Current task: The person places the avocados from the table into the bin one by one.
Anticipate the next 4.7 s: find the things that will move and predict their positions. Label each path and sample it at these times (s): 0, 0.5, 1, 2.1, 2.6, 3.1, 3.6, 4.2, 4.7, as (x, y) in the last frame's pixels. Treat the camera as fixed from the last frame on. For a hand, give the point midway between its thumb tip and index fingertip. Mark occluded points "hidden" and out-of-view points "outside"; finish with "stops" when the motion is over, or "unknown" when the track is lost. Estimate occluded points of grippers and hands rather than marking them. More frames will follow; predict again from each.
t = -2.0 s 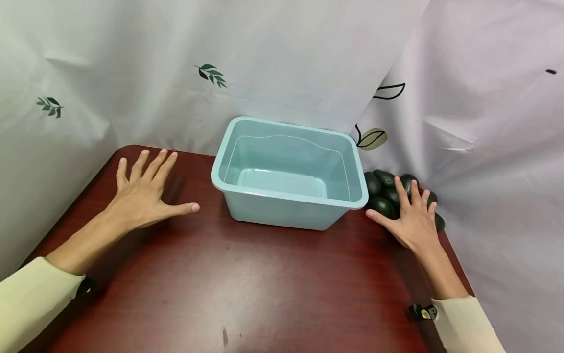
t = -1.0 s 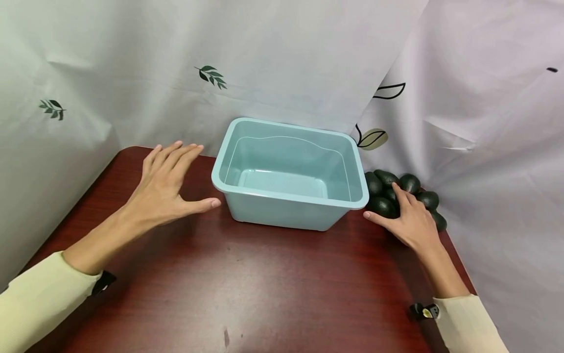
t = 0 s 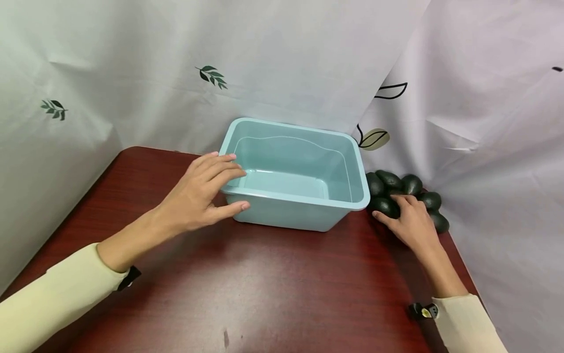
dark green avocado: (384, 207) (384, 207) (384, 207) (382, 208) (382, 207) (381, 208) (380, 207) (387, 195) (388, 190)
right hand: (382, 205) (385, 208) (383, 207) (383, 209) (382, 208) (382, 209) (379, 207) (386, 194) (387, 188)

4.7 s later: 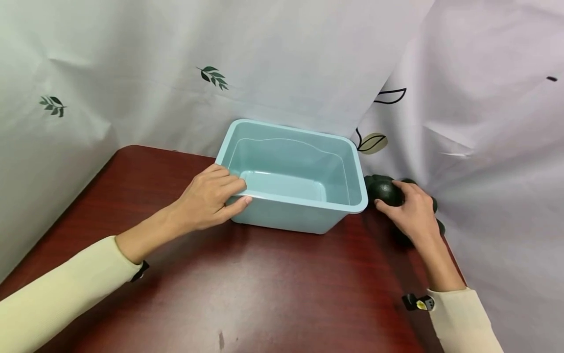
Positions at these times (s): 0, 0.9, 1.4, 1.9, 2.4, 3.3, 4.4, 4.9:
dark green avocado: (386, 193) (387, 172) (388, 167) (380, 167) (358, 167) (342, 176) hidden hidden
right hand: (385, 191) (389, 170) (391, 163) (383, 163) (359, 165) (342, 173) (354, 169) (382, 164)

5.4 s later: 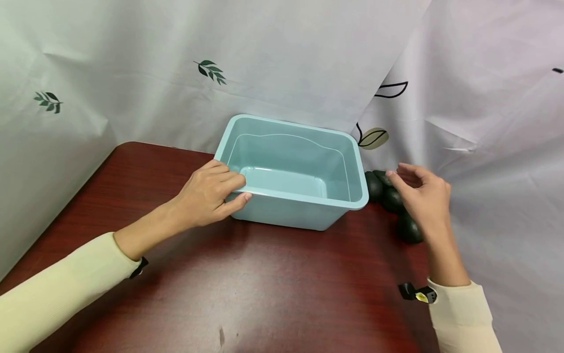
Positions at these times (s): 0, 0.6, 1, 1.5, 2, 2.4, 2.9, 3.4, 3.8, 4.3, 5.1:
dark green avocado: (410, 228) (410, 228) (410, 228) (410, 228) (410, 228) (408, 226) (401, 225) (396, 224) (396, 215) (396, 202) (396, 177)
right hand: (392, 169) (399, 186) (403, 193) (412, 205) (415, 225) (410, 230) (403, 230) (397, 227) (397, 217) (397, 204) (396, 174)

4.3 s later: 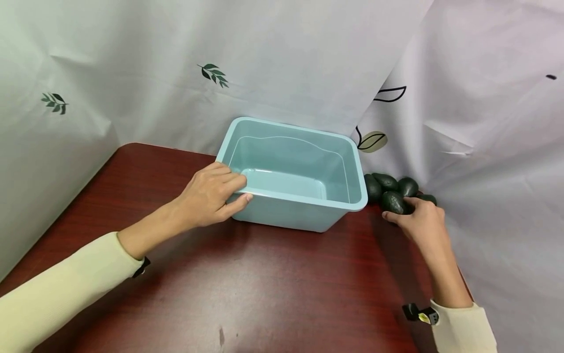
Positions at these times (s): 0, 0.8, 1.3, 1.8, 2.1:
dark green avocado: (395, 204) (394, 180) (385, 171) (376, 168) (370, 163)
right hand: (396, 206) (394, 177) (383, 169) (372, 164) (366, 161)

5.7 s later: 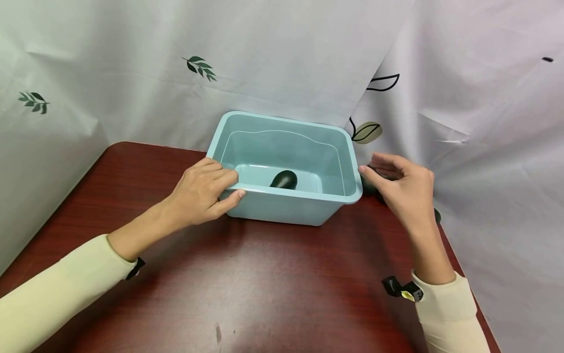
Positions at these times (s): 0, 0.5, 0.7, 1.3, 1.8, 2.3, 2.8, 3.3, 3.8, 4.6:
right hand: (365, 161) (375, 163) (379, 164) (386, 168) (387, 179) (391, 186) (392, 190) (390, 191) (388, 192) (392, 186)

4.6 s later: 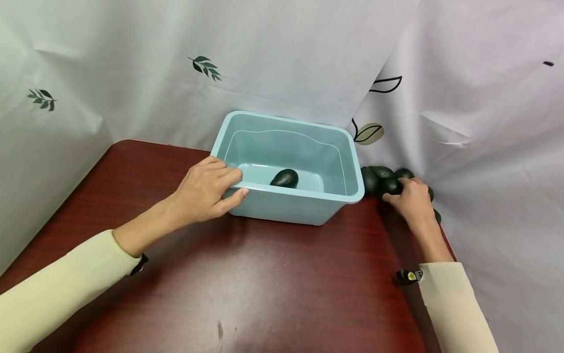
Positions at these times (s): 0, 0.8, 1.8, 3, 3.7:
dark green avocado: (392, 187) (398, 175) (386, 161) (361, 152) (339, 160)
right hand: (393, 187) (398, 173) (387, 157) (361, 149) (338, 157)

